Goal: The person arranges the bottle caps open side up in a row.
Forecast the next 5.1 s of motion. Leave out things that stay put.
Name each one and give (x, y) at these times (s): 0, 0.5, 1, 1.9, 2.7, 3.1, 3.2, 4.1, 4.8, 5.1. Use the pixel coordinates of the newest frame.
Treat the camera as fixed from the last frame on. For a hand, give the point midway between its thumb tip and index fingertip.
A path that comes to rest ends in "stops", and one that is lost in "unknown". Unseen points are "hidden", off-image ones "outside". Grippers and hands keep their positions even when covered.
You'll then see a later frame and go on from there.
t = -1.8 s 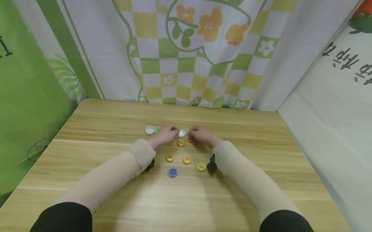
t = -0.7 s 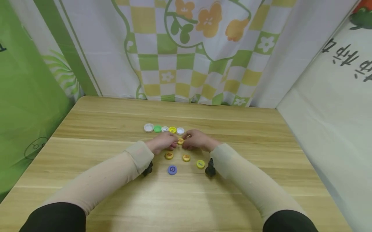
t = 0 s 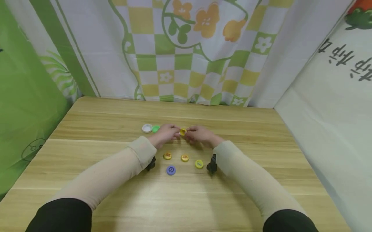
orange bottle cap: (183, 132) (178, 148) (178, 148) (178, 145) (184, 133) (189, 130) stops
left hand: (182, 129) (187, 129) (187, 130) (181, 133) (184, 128) (188, 126) (189, 126) (191, 122) stops
right hand: (187, 134) (188, 131) (187, 135) (181, 147) (188, 134) (192, 130) (193, 130) (195, 127) stops

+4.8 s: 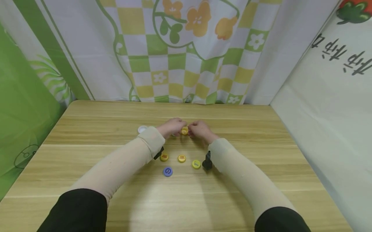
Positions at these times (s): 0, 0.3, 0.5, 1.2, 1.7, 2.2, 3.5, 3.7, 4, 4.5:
orange bottle cap: (181, 159) (181, 159) (181, 159) (181, 159) (181, 159) (181, 159) (182, 157) (184, 151) (183, 141) (184, 132)
left hand: (188, 123) (187, 125) (186, 125) (183, 126) (183, 141) (182, 153) (184, 154) (184, 150) (184, 139) (185, 130)
right hand: (191, 127) (190, 127) (190, 127) (191, 129) (189, 143) (188, 154) (187, 157) (187, 152) (189, 140) (191, 132)

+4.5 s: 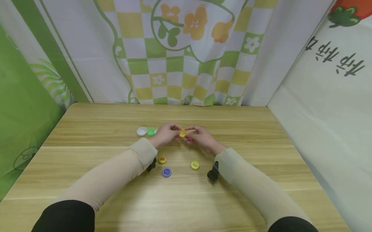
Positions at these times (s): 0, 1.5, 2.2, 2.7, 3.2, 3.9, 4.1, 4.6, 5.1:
orange bottle cap: (183, 133) (189, 128) (189, 131) (189, 133) stops
left hand: (184, 131) (191, 126) (191, 127) (190, 129) (189, 128) (169, 132) (164, 139) (162, 155) (163, 155)
right hand: (189, 133) (194, 129) (194, 133) (194, 134) (193, 135) (180, 141) (174, 146) (170, 156) (169, 160)

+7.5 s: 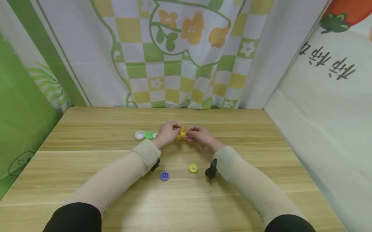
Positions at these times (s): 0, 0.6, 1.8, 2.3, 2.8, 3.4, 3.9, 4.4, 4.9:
orange bottle cap: (184, 132) (191, 132) (194, 136) stops
left hand: (184, 128) (190, 127) (196, 131) (193, 130) (175, 139) (164, 160) (163, 170) (165, 171) (167, 165)
right hand: (189, 131) (196, 132) (200, 135) (199, 136) (191, 141) (174, 163) (173, 174) (171, 178) (171, 170)

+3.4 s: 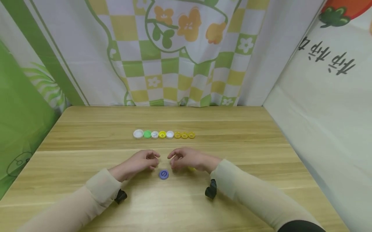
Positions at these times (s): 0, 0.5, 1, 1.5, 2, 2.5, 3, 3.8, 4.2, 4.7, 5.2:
blue bottle cap: (164, 174) (164, 174) (164, 174) (165, 167) (168, 151) (172, 146) (177, 138) (192, 129) (198, 130) (199, 132) (199, 134)
left hand: (163, 159) (161, 169) (163, 169) (165, 163) (170, 149) (173, 144) (177, 136) (193, 125) (199, 128) (202, 129) (202, 130)
right hand: (172, 162) (171, 172) (169, 176) (170, 168) (173, 153) (178, 145) (183, 137) (197, 129) (203, 130) (204, 134) (204, 134)

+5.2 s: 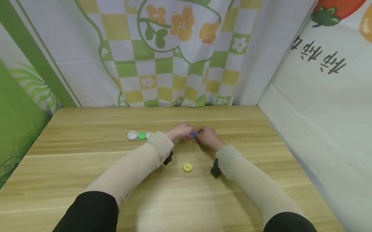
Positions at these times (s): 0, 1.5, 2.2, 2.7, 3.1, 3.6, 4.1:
yellow bottle cap: (187, 167) (187, 167) (187, 167) (187, 165) (184, 159) (186, 146) (189, 138)
left hand: (197, 130) (185, 143) (185, 162) (186, 162) (185, 158) (187, 145) (190, 137)
right hand: (199, 134) (197, 147) (193, 165) (191, 166) (188, 161) (190, 147) (194, 138)

